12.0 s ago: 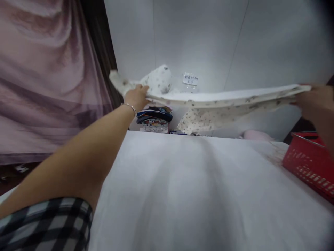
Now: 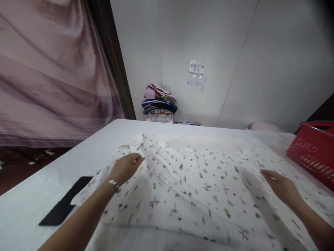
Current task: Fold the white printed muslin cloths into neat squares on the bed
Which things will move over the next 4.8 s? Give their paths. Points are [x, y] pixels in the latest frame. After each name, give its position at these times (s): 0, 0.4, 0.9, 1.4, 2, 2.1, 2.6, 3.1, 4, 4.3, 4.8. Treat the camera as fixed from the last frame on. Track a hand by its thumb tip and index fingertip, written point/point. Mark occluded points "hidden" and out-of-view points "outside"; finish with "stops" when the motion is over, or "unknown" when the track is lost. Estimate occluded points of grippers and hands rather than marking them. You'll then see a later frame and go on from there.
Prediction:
white printed muslin cloth: [198, 190] [193, 185] [190, 179] [189, 172] [189, 171] [189, 171] [181, 173] [175, 170] [176, 170] [176, 169] [173, 167]
left hand: [143, 157]/[141, 161] [173, 145]/[172, 148] [168, 148]/[167, 146] [171, 130]/[169, 131] [170, 133]/[170, 135] [170, 134]/[170, 135] [152, 135]/[152, 134] [136, 140]/[138, 141] [132, 133]/[131, 133] [137, 135]/[135, 135] [139, 135]/[138, 135]
right hand: [264, 174]/[262, 174] [211, 150]/[208, 149] [216, 150]/[214, 150] [213, 133]/[212, 133] [207, 136]/[208, 136] [208, 136]/[208, 135] [185, 150]/[185, 145] stops

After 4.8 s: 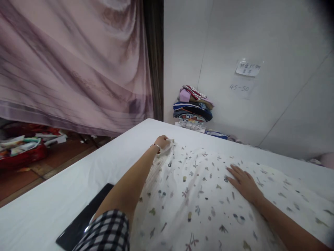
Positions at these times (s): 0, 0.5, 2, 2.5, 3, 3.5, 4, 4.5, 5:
white printed muslin cloth: [211, 201] outside outside outside outside outside outside outside outside
left hand: [171, 142]/[169, 142] [189, 210]/[193, 209] [208, 250]/[205, 235] [167, 223]/[168, 217] [134, 184]/[129, 177] [126, 193]/[119, 186] [126, 194]/[118, 186] [126, 195]/[119, 186] [224, 233]/[212, 209]
right hand: [229, 179]/[227, 169] [216, 218]/[212, 197] [213, 244]/[208, 243] [207, 209]/[201, 204] [229, 212]/[224, 211] [251, 211]/[245, 193] [243, 198]/[237, 184] [252, 203]/[248, 202] outside

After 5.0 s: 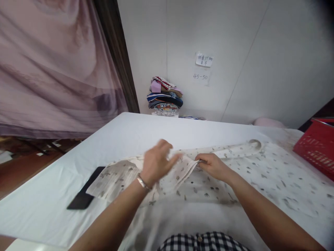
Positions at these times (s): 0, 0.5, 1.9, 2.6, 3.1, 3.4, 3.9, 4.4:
white printed muslin cloth: [201, 178] [210, 178] [207, 170] [204, 171] [205, 172] [206, 174] [209, 175] [203, 176]
left hand: [176, 154]/[172, 149] [187, 164]/[190, 162] [166, 154]/[167, 150] [164, 166]/[165, 160] [162, 161]/[162, 161] [163, 163]/[160, 168] [168, 167]/[167, 171] [186, 163]/[182, 155]
right hand: [199, 164]/[196, 167] [197, 166]/[192, 154] [249, 170]/[244, 172] [240, 161]/[236, 159] [254, 160]/[250, 161] [256, 161]/[255, 167] [254, 163]/[256, 170] [234, 169]/[238, 176]

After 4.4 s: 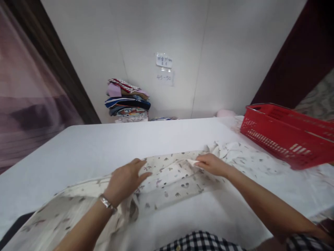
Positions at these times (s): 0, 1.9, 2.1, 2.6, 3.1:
right hand: [196, 164]/[202, 168] [208, 152]/[205, 153] [203, 157]/[203, 156] [198, 158]/[199, 160] [208, 143]/[207, 141]

